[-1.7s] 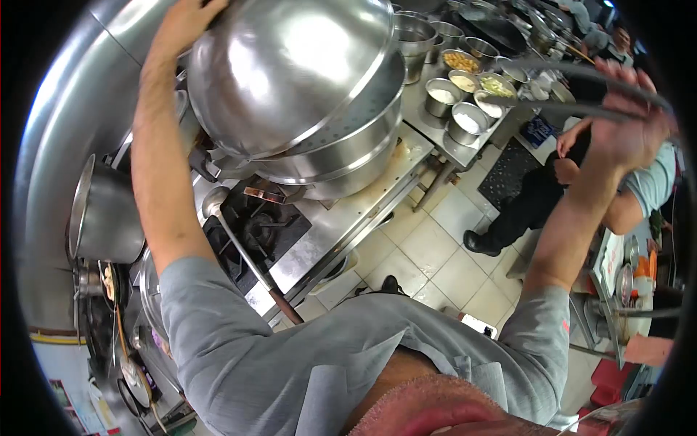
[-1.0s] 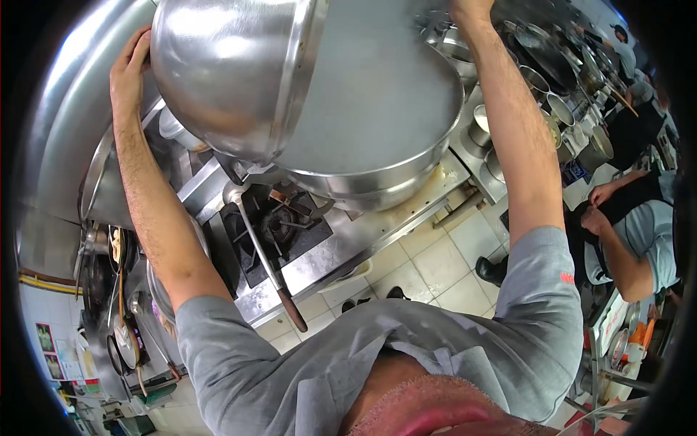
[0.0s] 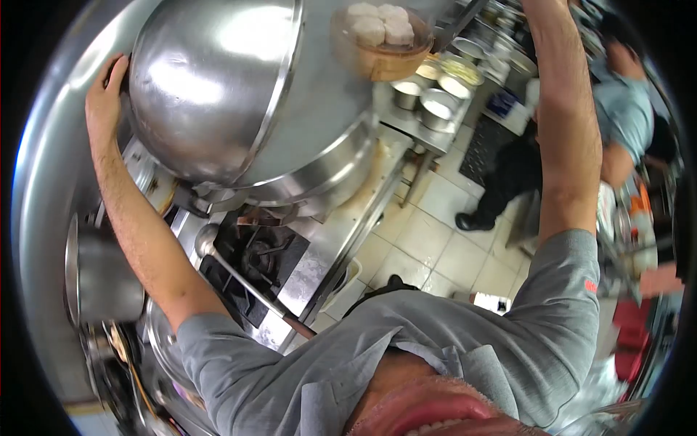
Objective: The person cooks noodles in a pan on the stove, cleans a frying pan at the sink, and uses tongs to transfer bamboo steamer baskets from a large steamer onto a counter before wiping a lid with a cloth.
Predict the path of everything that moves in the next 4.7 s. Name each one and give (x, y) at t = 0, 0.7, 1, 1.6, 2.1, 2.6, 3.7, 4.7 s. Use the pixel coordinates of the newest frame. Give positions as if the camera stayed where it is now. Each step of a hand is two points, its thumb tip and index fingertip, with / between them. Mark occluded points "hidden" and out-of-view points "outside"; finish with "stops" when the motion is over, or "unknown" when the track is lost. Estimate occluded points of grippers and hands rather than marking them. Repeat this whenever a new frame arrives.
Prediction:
domed steel steamer lid: (216, 87) (280, 147) (280, 147) (280, 147) (280, 147) (280, 147) (280, 147) (295, 98)
long metal tongs: (463, 20) outside outside hidden hidden hidden hidden (630, 290)
bamboo basket of dumplings: (381, 41) (491, 396) outside outside hidden hidden hidden hidden
left hand: (131, 46)/(129, 42) (402, 25)/outside outside outside outside outside outside (248, 19)/(234, 19)

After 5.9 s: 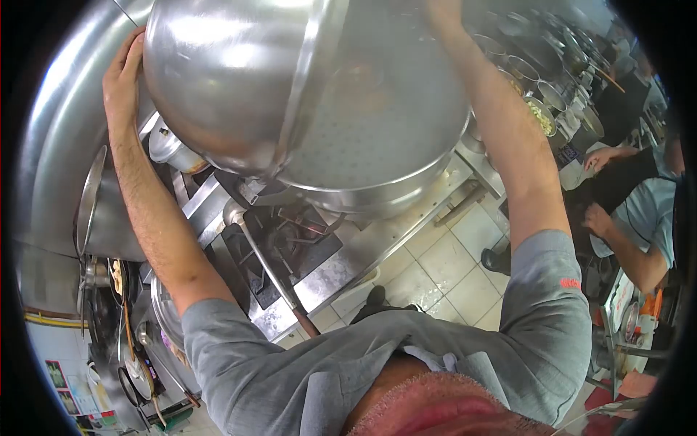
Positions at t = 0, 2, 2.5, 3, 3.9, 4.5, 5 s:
domed steel steamer lid: (237, 82) (351, 104) stops
bamboo basket of orange-brown meat: (357, 74) outside outside outside outside stops
left hand: (140, 33)/(146, 25) (579, 69)/(564, 19) outside outside outside outside (340, 432)/(354, 430)

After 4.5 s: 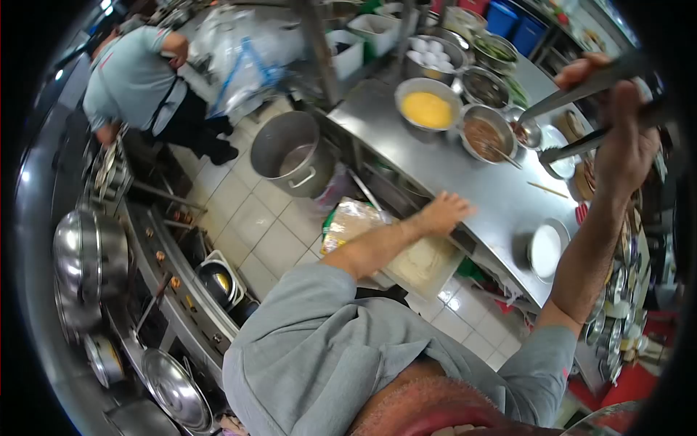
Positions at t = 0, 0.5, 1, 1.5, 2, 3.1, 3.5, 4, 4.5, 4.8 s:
long metal tongs: (599, 111) (323, 149) (316, 71) hidden hidden hidden hidden hidden hidden hidden
left hand: (452, 225)/(475, 205) (278, 257)/(274, 242) (303, 279)/(303, 265) (382, 310)/(383, 298) (495, 350)/(503, 347) outside outside outside outside outside
right hand: (626, 83)/(584, 53) (294, 100)/(310, 120) (305, 116)/(321, 115) (475, 329)/(476, 323) (507, 399)/(505, 397) outside outside outside outside outside

